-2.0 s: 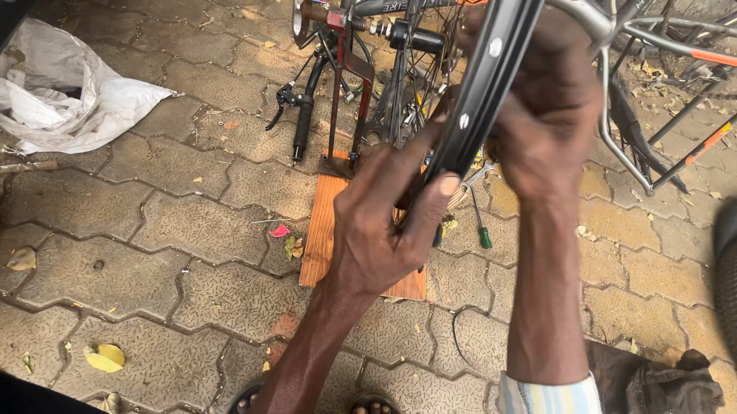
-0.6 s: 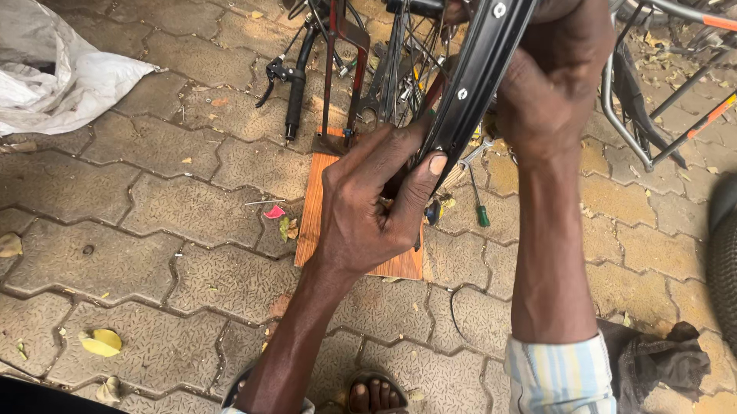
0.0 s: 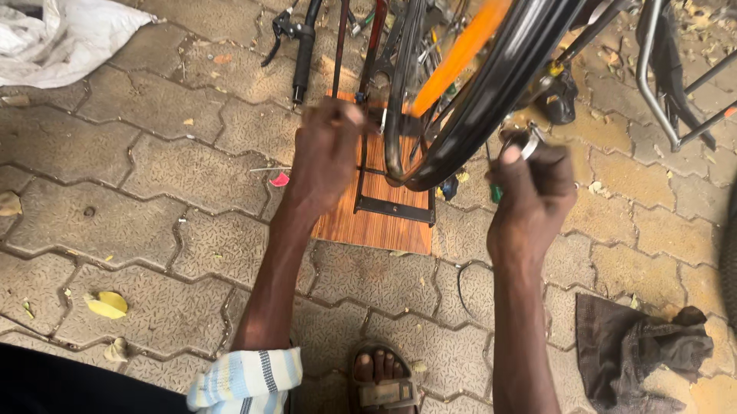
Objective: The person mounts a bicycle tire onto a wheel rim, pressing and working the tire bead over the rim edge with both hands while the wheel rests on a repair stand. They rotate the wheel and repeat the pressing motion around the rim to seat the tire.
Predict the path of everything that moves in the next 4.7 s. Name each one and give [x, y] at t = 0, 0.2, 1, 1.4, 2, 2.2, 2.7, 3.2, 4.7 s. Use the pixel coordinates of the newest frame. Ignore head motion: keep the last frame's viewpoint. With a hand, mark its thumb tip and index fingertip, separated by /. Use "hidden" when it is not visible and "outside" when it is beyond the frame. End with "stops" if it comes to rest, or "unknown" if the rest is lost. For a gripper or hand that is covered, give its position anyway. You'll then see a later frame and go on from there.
black spoked bicycle wheel: [489, 92] [481, 99] [476, 76] [493, 102] [523, 72] [506, 91] [514, 69] [501, 52] [510, 5]
round silver spoke wrench: [526, 144] [484, 192] [454, 208] [456, 207] [457, 206] [456, 207] [455, 205] [468, 192] hidden
left hand: [350, 105]/[375, 125] [349, 93]/[377, 98] [531, 75]/[544, 11] [352, 71]/[392, 105] [515, 117]/[471, 123] [502, 141]/[453, 151] [498, 113]/[457, 99] [466, 110]/[445, 107] [443, 133]/[447, 104]
right hand: [510, 153]/[518, 155] [473, 199]/[473, 194] [430, 221]/[442, 215] [432, 221]/[443, 215] [434, 220]/[445, 209] [434, 220]/[446, 213] [432, 220]/[444, 212] [464, 203]/[457, 191] outside

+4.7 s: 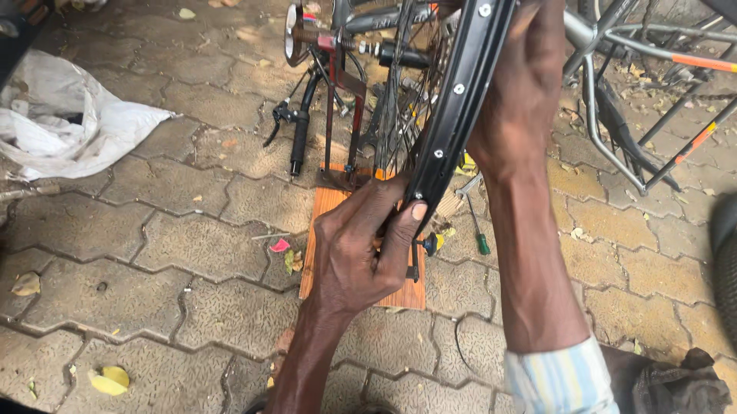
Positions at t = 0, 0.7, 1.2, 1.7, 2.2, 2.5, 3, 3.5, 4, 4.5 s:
black spoked bicycle wheel: [455, 103] [472, 86] [470, 87] [464, 87] [472, 96] [471, 95] [472, 93] [461, 94] [471, 93] [468, 93]
round silver spoke wrench: hidden hidden [522, 23] [501, 29] [479, 34] [466, 38] [518, 55] [489, 46] [463, 38] [460, 43]
left hand: [417, 200]/[417, 176] [426, 200]/[427, 181] [434, 193]/[424, 147] [427, 192]/[424, 166] [431, 196]/[431, 176] [432, 195]/[434, 175] [443, 188]/[417, 148] [428, 191]/[423, 152] stops
right hand: [513, 17]/[487, 7] [464, 38]/[500, 32] [498, 62]/[523, 55] [491, 43]/[462, 19] [448, 26]/[491, 62] [467, 81]/[496, 70] [487, 82]/[537, 47] [493, 24]/[450, 23] [430, 40]/[495, 22] [437, 68]/[483, 73]

